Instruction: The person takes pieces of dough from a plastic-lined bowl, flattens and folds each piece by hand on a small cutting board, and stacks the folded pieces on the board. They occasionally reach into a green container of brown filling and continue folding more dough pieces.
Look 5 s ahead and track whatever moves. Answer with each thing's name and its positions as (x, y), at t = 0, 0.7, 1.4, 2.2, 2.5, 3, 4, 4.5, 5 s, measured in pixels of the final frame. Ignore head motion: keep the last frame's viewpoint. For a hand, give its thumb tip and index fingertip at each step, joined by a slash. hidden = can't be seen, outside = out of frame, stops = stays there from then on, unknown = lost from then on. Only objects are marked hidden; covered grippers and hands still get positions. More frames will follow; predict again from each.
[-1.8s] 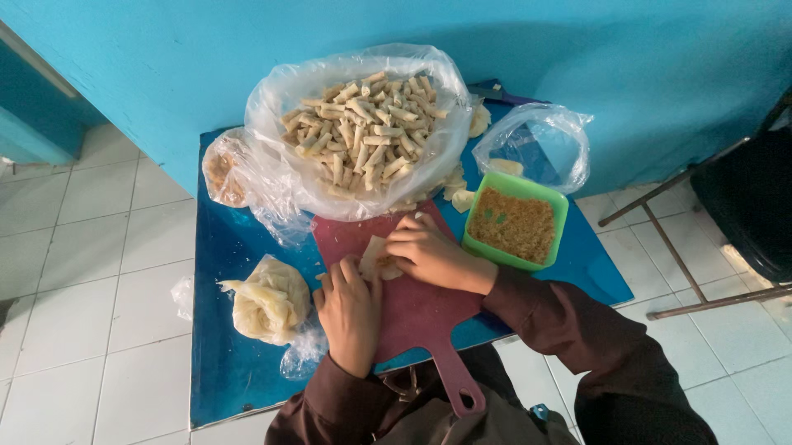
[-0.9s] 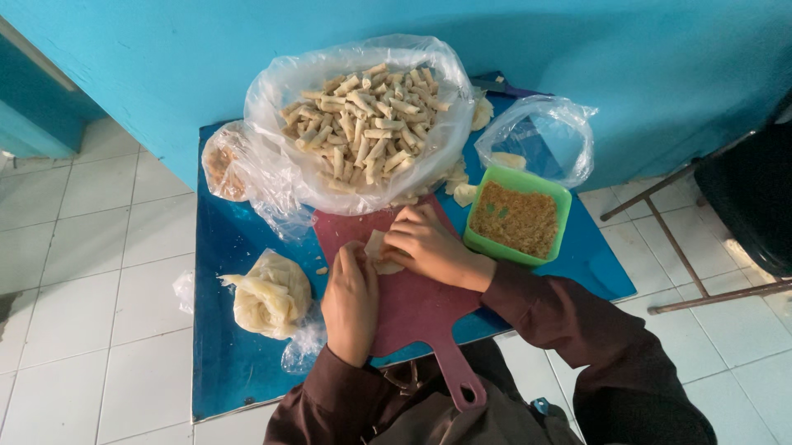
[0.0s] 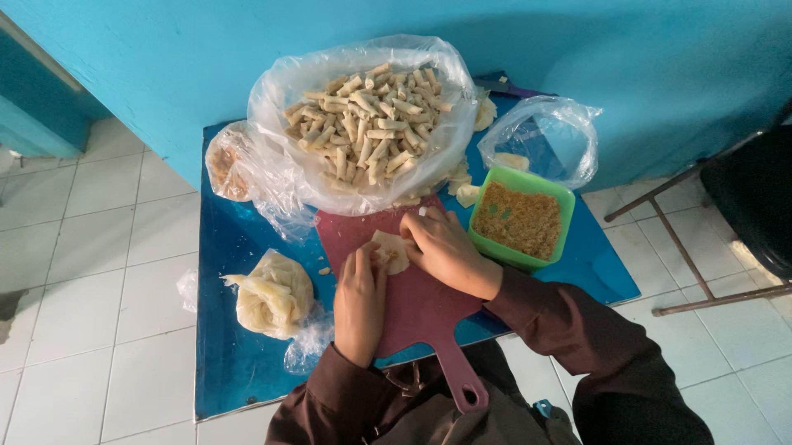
filled dough wrapper roll: (389, 253) (386, 252) (383, 251) (381, 246) (380, 246) (379, 241) (381, 238) (375, 235) (372, 231)
left hand: (382, 265)/(374, 245) (384, 266)/(365, 233) (379, 276)/(380, 262) (374, 256)/(371, 249) (375, 256)/(373, 251) (380, 260)/(379, 250) (377, 252)/(377, 243) (374, 251)/(371, 230) (366, 252)/(364, 219)
right hand: (407, 248)/(408, 237) (397, 261)/(391, 249) (402, 265)/(387, 258) (388, 254)/(387, 245) (391, 252)/(387, 242) (391, 257)/(386, 244) (394, 252)/(391, 239) (391, 240)/(384, 231) (393, 237)/(376, 225)

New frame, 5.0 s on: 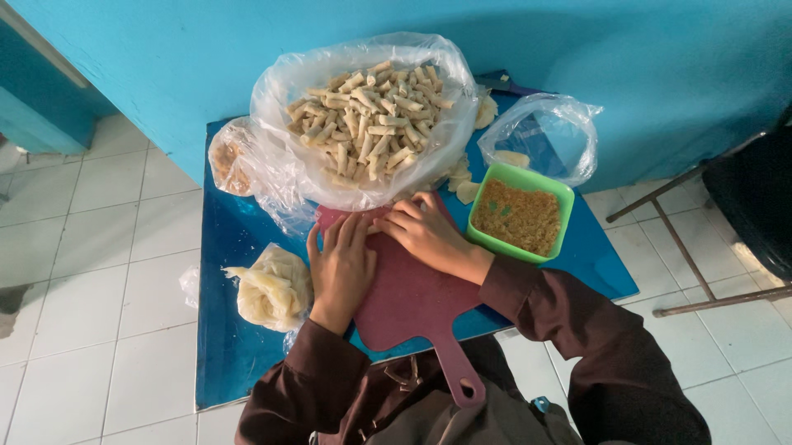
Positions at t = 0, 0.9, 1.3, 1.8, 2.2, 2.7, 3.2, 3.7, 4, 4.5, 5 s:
filled dough wrapper roll: (372, 227) hidden hidden hidden hidden (406, 242) hidden hidden hidden hidden hidden
stack of dough wrappers: (511, 159) (511, 159) (511, 159) (511, 159) (511, 159) (511, 159) (507, 158) (504, 158) (503, 157) (504, 152) (516, 140)
right hand: (393, 234)/(377, 221) (391, 227)/(370, 218) (383, 220)/(371, 208) (381, 220)/(368, 206) (376, 214)/(366, 202) (401, 248)/(413, 238) (490, 137)/(487, 140) (513, 160)/(500, 149) (510, 164)/(492, 144) (504, 163)/(499, 141) (520, 140)/(525, 126)

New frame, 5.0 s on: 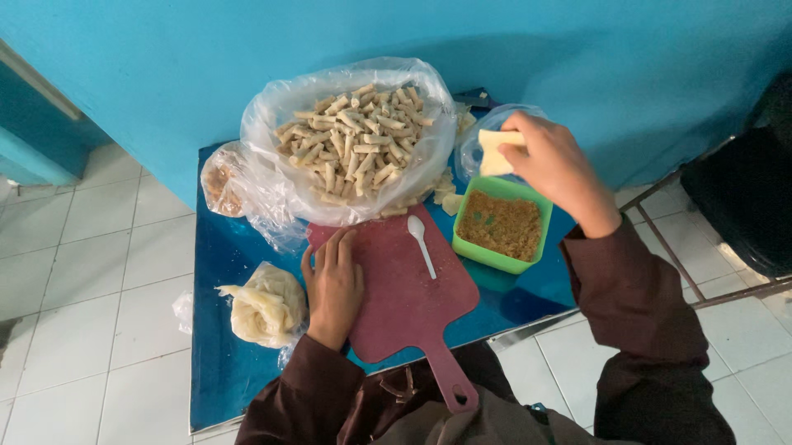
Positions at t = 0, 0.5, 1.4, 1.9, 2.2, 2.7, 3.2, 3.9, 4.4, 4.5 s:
stack of dough wrappers: (499, 152) (375, 239) (368, 236) (369, 239) (365, 253) (342, 260) (354, 305) stops
thin dough sheet: hidden hidden hidden hidden (382, 235) (390, 226) (391, 226) (373, 250) stops
left hand: (353, 265)/(351, 229) (361, 256)/(373, 237) (361, 261)/(369, 232) (366, 261)/(374, 234) (352, 261)/(367, 242) (323, 247)/(341, 237) (347, 258)/(373, 252) (357, 262)/(356, 240) (355, 259)/(347, 238) (355, 260)/(348, 239)
right hand: (502, 152)/(507, 139) (375, 235)/(376, 211) (378, 252)/(379, 246) (383, 246)/(385, 240) (397, 216)/(396, 216) (419, 192)/(409, 192) (402, 207)/(399, 206) (381, 241)/(384, 232) stops

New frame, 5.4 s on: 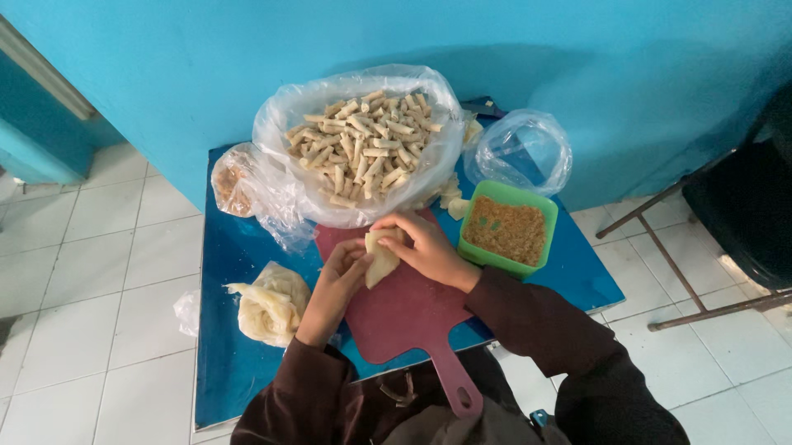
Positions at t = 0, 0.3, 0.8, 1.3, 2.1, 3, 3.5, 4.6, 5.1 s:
stack of dough wrappers: (381, 256) (380, 263) (347, 243) (336, 280) (363, 297) (363, 297) (357, 283) (370, 251) (369, 258)
left hand: (366, 257)/(370, 242) (363, 255)/(373, 245) (329, 242)/(338, 233) (348, 260)/(345, 261) (357, 258)/(349, 250) (358, 256)/(348, 251) (341, 248)/(343, 245) (350, 256)/(360, 235) (359, 260)/(358, 242)
right hand: (382, 241)/(376, 227) (379, 247)/(383, 236) (386, 240)/(387, 232) (392, 233)/(384, 220) (384, 249)/(374, 227) (383, 251)/(383, 243) (372, 245)/(377, 238) (378, 248)/(377, 232) (379, 253)/(370, 233)

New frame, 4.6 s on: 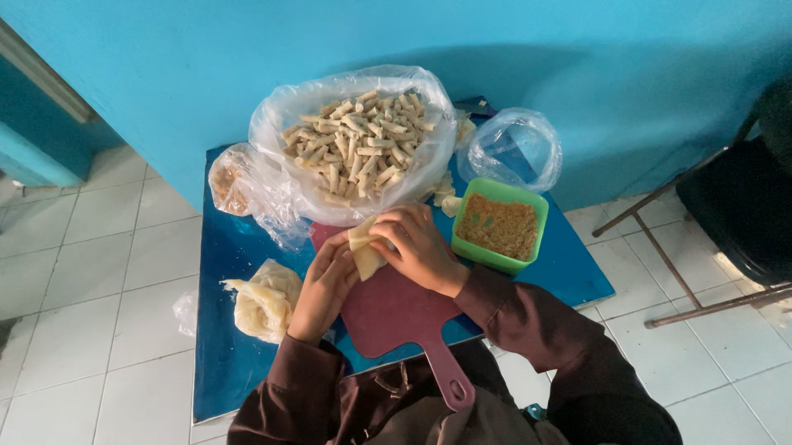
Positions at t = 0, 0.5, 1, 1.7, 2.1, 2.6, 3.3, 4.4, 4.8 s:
stack of dough wrappers: (365, 248) (365, 255) (366, 260) (358, 292) (358, 292) (358, 292) hidden hidden (357, 265)
thin dough sheet: hidden hidden hidden (373, 234) (367, 245) (370, 255) stops
left hand: (346, 254)/(356, 233) (356, 258)/(355, 240) (365, 262)/(359, 250) (347, 256)/(352, 241) (361, 261)/(372, 254) (359, 266)/(362, 256) (357, 265)/(354, 252) (348, 263)/(340, 265) (350, 270)/(348, 243)
right hand: (374, 246)/(373, 230) (374, 250)/(366, 231) (369, 250)/(370, 242) (384, 233)/(382, 238) (381, 250)/(370, 224) (380, 240)/(376, 240) (387, 252)/(387, 248) (389, 259)/(387, 249) (367, 258)/(367, 243)

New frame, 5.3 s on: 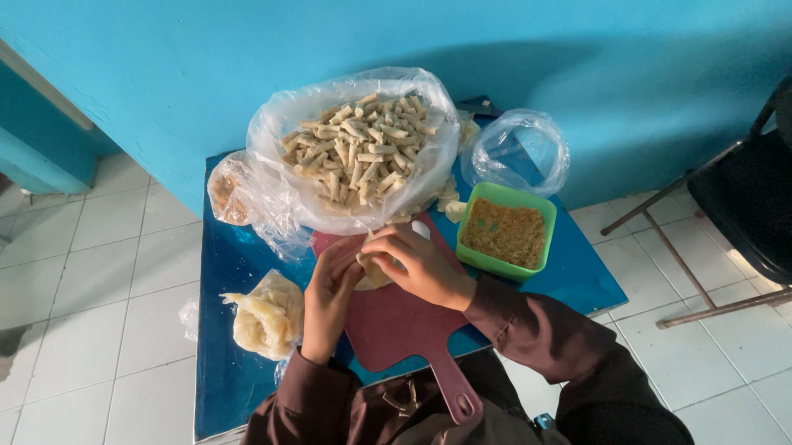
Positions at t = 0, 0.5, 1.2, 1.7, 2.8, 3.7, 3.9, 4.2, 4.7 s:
stack of dough wrappers: (369, 263) (367, 251) (369, 258) (371, 268) (344, 256) (334, 272) (322, 273) (366, 320) (366, 320)
thin dough sheet: hidden hidden hidden hidden (363, 251) (379, 248) (408, 234) (396, 250) (380, 259)
left hand: (356, 268)/(349, 241) (364, 270)/(353, 245) (362, 267)/(353, 244) (360, 268)/(354, 239) (333, 262)/(326, 246) (313, 267)/(306, 249) (302, 278)/(294, 255) (357, 285)/(374, 273) (381, 281)/(372, 256)
right hand: (376, 260)/(367, 251) (375, 268)/(373, 257) (375, 264)/(371, 257) (375, 265)/(375, 258) (381, 245)/(375, 252) (401, 243)/(383, 240) (424, 213)/(409, 215) (401, 232)/(402, 244) (381, 249)/(382, 249)

